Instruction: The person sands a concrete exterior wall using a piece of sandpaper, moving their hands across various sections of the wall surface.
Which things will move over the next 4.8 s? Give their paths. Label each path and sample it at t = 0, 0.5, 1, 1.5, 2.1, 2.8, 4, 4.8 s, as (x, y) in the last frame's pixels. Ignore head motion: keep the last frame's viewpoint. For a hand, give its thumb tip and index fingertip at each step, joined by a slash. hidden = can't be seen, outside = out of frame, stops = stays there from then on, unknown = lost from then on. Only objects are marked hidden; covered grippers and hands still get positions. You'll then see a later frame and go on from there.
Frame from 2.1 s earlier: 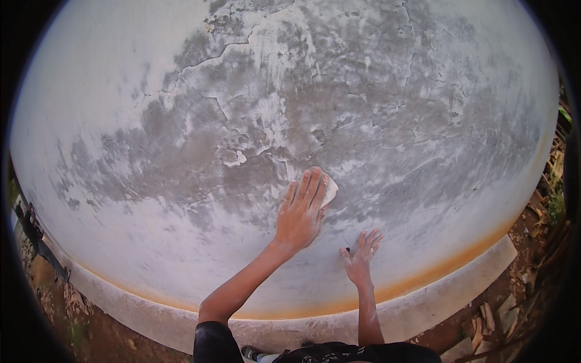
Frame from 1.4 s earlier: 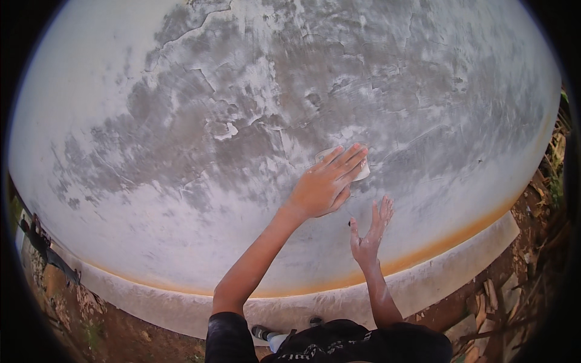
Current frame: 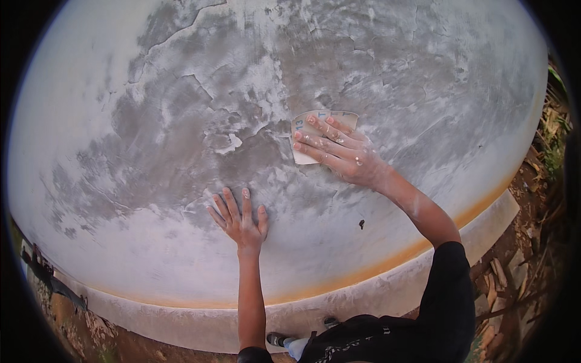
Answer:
folded sandpaper sheet: (322, 136) (322, 173) (372, 134) (442, 122) (384, 176) (409, 149) (322, 195) (347, 22)
right hand: (318, 148)/(295, 137) (322, 179)/(302, 174) (370, 142)/(361, 125) (425, 138)/(431, 121) (387, 177)/(383, 162) (395, 161)/(400, 144) (322, 207)/(311, 192) (333, 53)/(323, 12)

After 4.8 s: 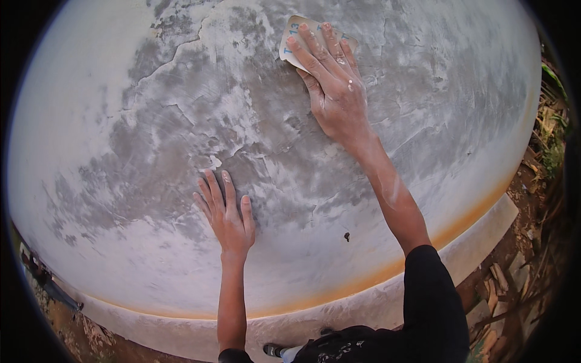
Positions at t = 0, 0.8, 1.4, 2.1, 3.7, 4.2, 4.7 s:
folded sandpaper sheet: (311, 45) (279, 96) hidden hidden (434, 29) (464, 72) (443, 119)
left hand: (243, 196)/(223, 170) outside outside outside outside unknown
right hand: (301, 75)/(286, 39) (284, 109)/(244, 97) outside (286, 11)/outside (428, 36)/(424, 13) (458, 77)/(463, 59) (432, 126)/(437, 105)

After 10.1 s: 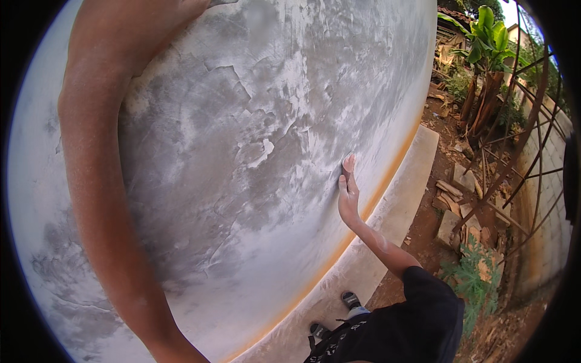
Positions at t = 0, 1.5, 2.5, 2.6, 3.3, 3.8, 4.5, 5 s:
folded sandpaper sheet: (348, 165) (337, 66) (281, 56) (279, 47) (221, 37) outside outside hidden
right hand: (342, 175)/(346, 157) (329, 86)/(325, 57) (269, 71)/(255, 38) (271, 67)/(254, 34) (216, 87)/(188, 46) outside unknown

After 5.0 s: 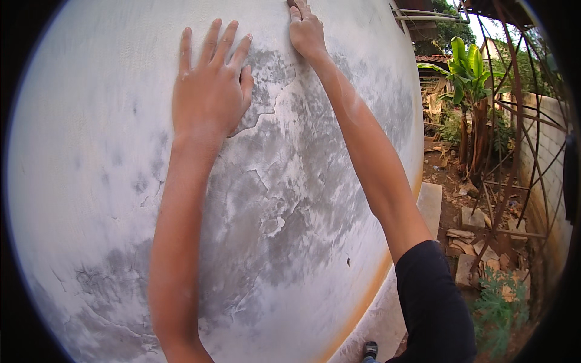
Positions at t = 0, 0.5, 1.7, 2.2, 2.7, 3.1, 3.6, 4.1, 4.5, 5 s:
folded sandpaper sheet: (295, 5) (295, 37) (347, 162) (332, 221) (345, 203) (340, 187) (336, 192) (339, 209) (348, 192) (343, 214)
left hand: (245, 66)/(246, 38) (240, 76)/(243, 46) (251, 74)/(247, 46) (250, 78)/(245, 49) (260, 80)/(254, 53) (281, 112)/(281, 86) (291, 133)/(294, 118) (299, 145)/(301, 135) (310, 174)/(309, 168) (324, 207)/(328, 204)
right hand: (286, 11)/(286, 0) (298, 42)/(297, 31) (342, 178)/(343, 161) (333, 225)/(337, 207) (334, 230)/(336, 212) (335, 204)/(335, 185) (332, 205)/(332, 185) (335, 218)/(335, 200) (342, 205)/(343, 187) (338, 218)/(338, 202)

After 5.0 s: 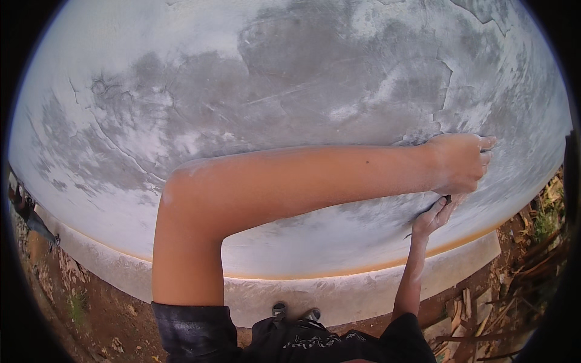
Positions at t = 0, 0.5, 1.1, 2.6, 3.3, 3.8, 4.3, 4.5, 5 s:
folded sandpaper sheet: (450, 197) (426, 197) (422, 187) (548, 76) (530, 83) (488, 170) (491, 175) (493, 178) (484, 183)
left hand: (450, 179)/(454, 179) (435, 162)/(459, 160) (456, 139)/(484, 138) (481, 76)/(511, 74) (466, 56)/(492, 52) (465, 56)/(493, 54) (469, 63)/(493, 61) (469, 61)/(495, 63) (472, 65)/(500, 67)
right hand: (443, 196)/(456, 181) (422, 197)/(433, 181) (415, 190)/(420, 172) unknown

